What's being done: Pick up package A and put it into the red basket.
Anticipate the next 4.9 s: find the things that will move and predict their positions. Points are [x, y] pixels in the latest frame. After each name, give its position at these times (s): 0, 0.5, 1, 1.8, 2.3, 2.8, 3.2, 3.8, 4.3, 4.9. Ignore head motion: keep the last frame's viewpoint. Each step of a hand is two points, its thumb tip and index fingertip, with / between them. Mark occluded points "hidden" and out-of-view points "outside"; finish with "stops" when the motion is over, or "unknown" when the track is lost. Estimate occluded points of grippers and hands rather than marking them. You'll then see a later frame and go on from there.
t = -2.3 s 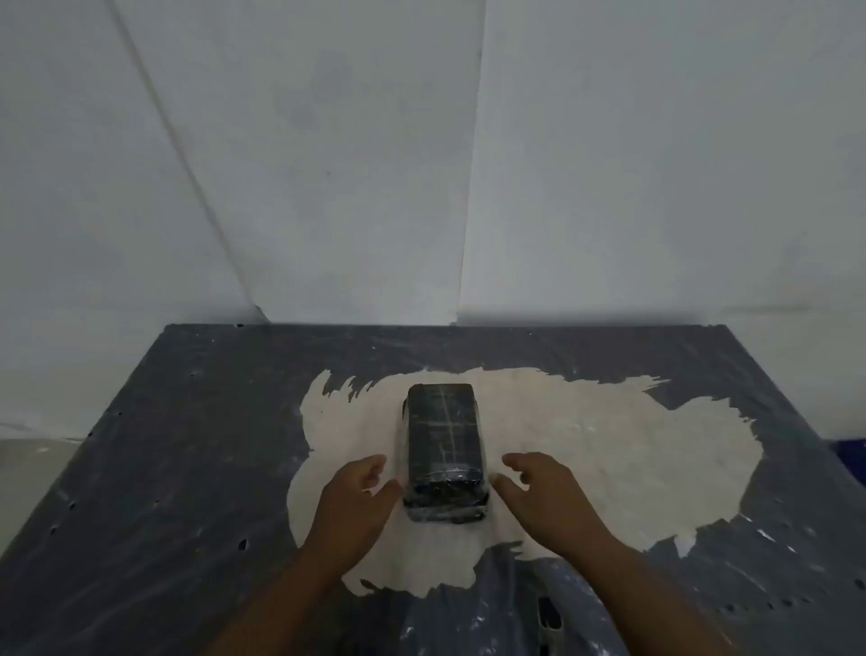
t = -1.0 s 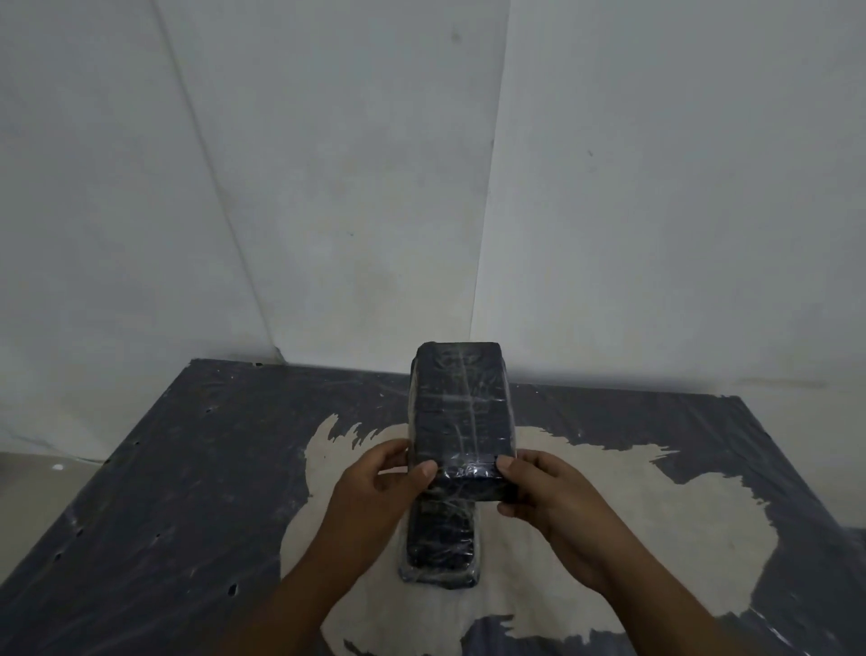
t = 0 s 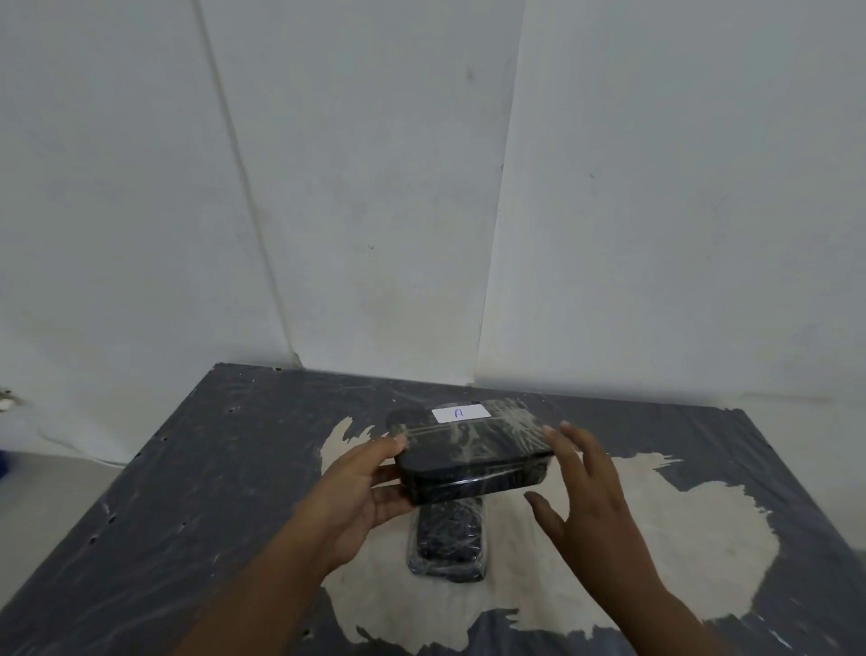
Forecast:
black wrapped package labeled A: [472, 450] [463, 424] [457, 443] [521, 493] outside hidden hidden outside outside outside
left hand: [405, 444]/[416, 439] [407, 447]/[409, 420] [393, 432]/[403, 415] [454, 443]/[471, 440] outside outside outside outside outside outside
right hand: [528, 503]/[542, 436] [521, 445]/[545, 427] [521, 460]/[521, 440] [660, 553]/[661, 542] outside unknown

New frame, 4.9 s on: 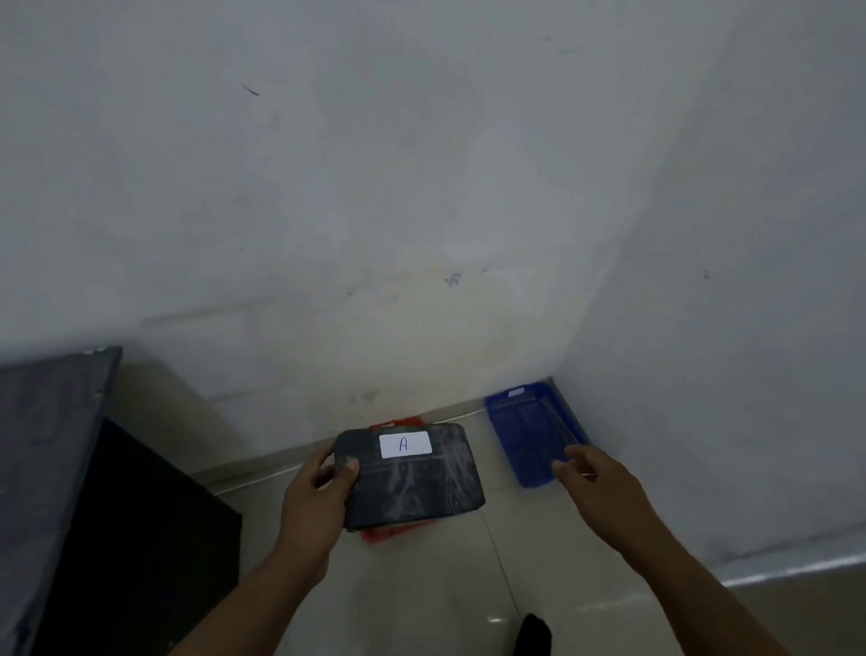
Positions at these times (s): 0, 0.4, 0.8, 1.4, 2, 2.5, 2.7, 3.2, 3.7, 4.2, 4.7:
black wrapped package labeled A: [409, 475] [423, 419] [408, 442] [395, 469] [389, 464] [394, 470] [395, 470] [394, 469] [390, 457] stops
left hand: [353, 461]/[349, 441] [381, 411]/[376, 403] [374, 436]/[368, 429] [367, 457]/[367, 453] [364, 460]/[365, 461] [371, 466]/[371, 467] [378, 464]/[376, 461] [385, 487]/[386, 466] [387, 473]/[384, 455] [388, 466]/[385, 450] [386, 465]/[383, 448]
right hand: [555, 461]/[563, 445] [521, 389]/[520, 382] [475, 416]/[476, 410] [436, 452]/[439, 440] [427, 461]/[426, 446] [426, 457]/[422, 450] [428, 458]/[423, 451] [426, 456]/[422, 445] [427, 455]/[420, 448] [426, 455]/[420, 448] [426, 457]/[430, 436]

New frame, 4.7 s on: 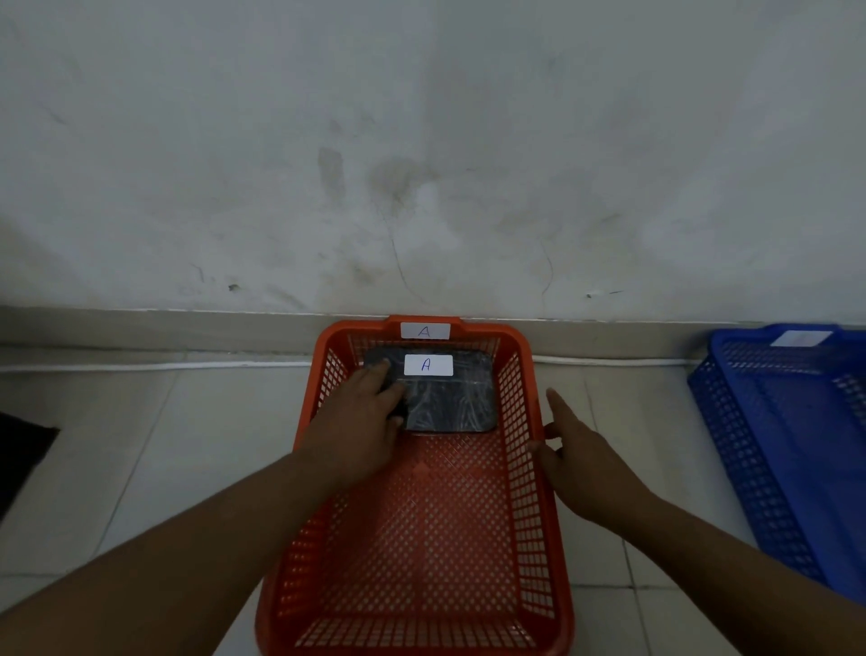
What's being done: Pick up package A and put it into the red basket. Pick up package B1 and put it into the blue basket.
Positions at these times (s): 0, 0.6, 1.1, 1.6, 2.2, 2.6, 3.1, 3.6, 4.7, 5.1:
left hand: [403, 419]/[408, 374] [353, 442]/[352, 439] [376, 449]/[383, 438] outside/[316, 584] unknown
right hand: [523, 433]/[546, 378] [554, 453]/[567, 418] [580, 467]/[590, 438] outside unknown

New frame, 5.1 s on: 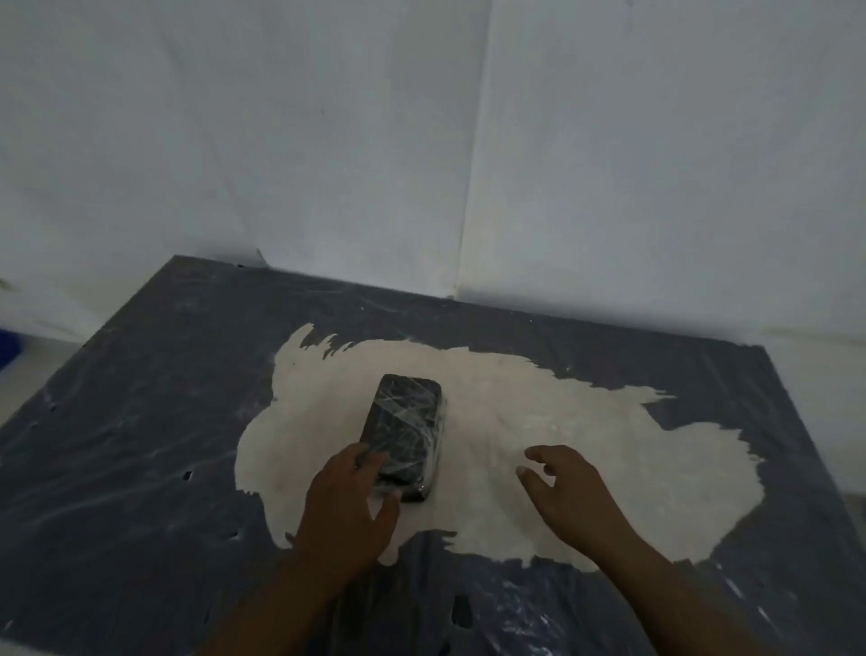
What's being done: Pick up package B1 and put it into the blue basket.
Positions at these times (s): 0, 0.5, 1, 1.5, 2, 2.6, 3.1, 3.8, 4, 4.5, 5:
black wrapped package labeled B1: [403, 434] [401, 429] [389, 409] [351, 410] [340, 416] [401, 484] [448, 441] [553, 499] [567, 505] [669, 612] outside
left hand: [393, 502]/[379, 460] [431, 483]/[415, 429] [394, 440]/[380, 403] [382, 455]/[341, 410] [306, 429]/[310, 406] [306, 456]/[345, 438] [370, 452]/[359, 397] [474, 526]/[454, 443] [461, 505]/[478, 458] [500, 511]/[520, 478] outside
right hand: [518, 470]/[523, 451] [514, 492]/[523, 475] [509, 492]/[517, 472] [478, 471]/[487, 451] [475, 458]/[484, 439] [467, 464]/[463, 435] [526, 468]/[525, 430] [646, 541]/[677, 454] [660, 549]/[687, 471] outside unknown

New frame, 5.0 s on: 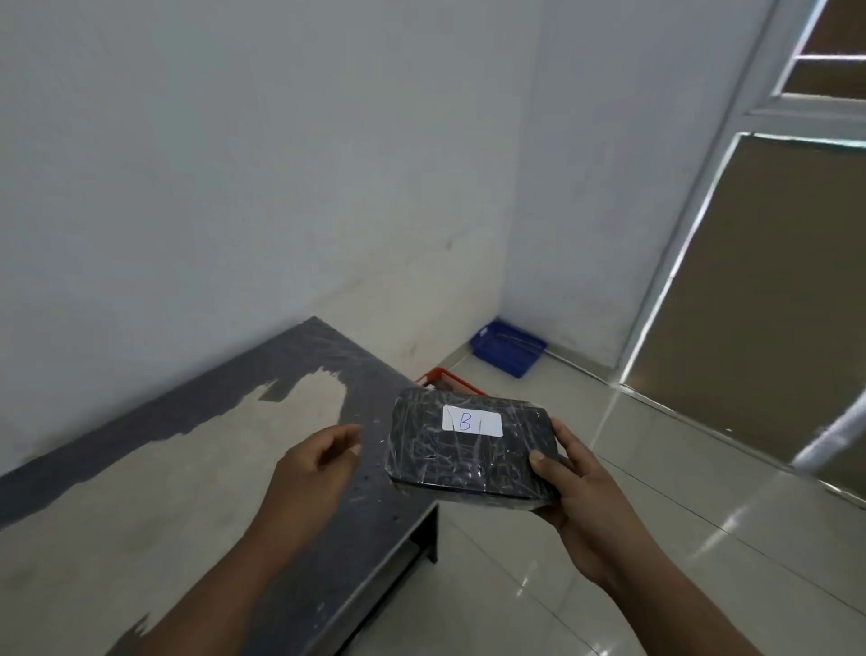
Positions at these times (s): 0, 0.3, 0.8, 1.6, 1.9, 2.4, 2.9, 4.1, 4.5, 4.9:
black wrapped package labeled B1: [474, 448] [661, 426] [769, 366] [702, 253] [684, 234] [607, 228] [561, 229] [502, 330] [501, 339] [501, 345]
left hand: [356, 447]/[363, 428] [536, 414]/[543, 397] [642, 360]/[644, 348] [628, 254]/[628, 249] [622, 240]/[617, 238] [565, 235]/[561, 235] [535, 237]/[529, 237] [496, 345]/[482, 341] [505, 353]/[487, 341] [507, 358]/[489, 345]
right hand: [529, 459]/[532, 415] [711, 442]/[718, 401] [813, 384]/[819, 352] [730, 263]/[730, 246] [707, 238]/[702, 226] [626, 225]/[621, 220] [574, 223]/[568, 219] [511, 322]/[506, 318] [508, 332]/[504, 327] [508, 337]/[504, 333]

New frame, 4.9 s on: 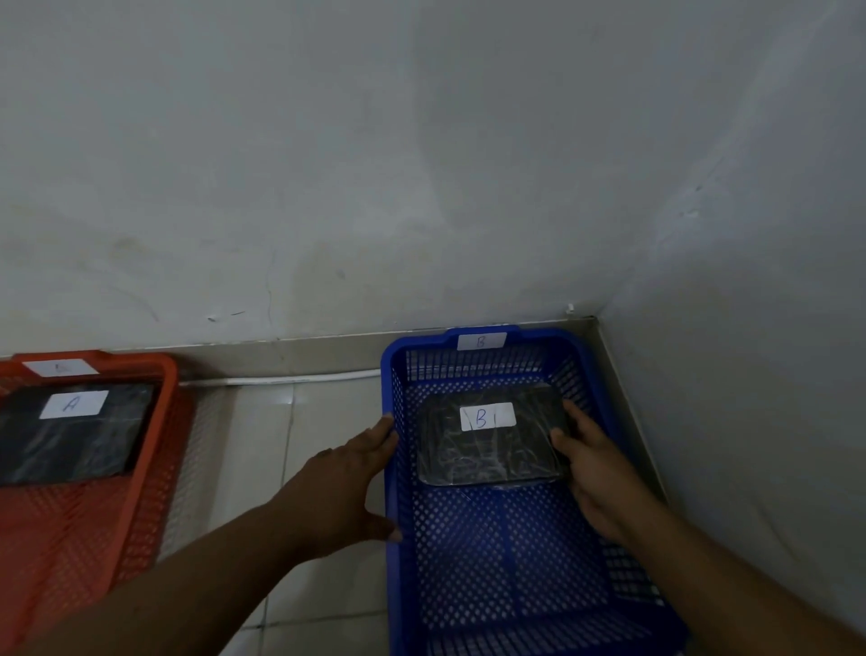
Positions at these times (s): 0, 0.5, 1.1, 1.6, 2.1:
black wrapped package labeled B1: [491, 436] [488, 447] [488, 405] stops
left hand: [410, 537]/[407, 414] [407, 539]/[400, 416] [406, 537]/[401, 416] [403, 533]/[400, 419] [425, 501]/[411, 411]
right hand: [548, 430]/[557, 397] [492, 500]/[515, 413] [508, 444]/[522, 383] [506, 438]/[524, 374] [511, 442]/[516, 434]

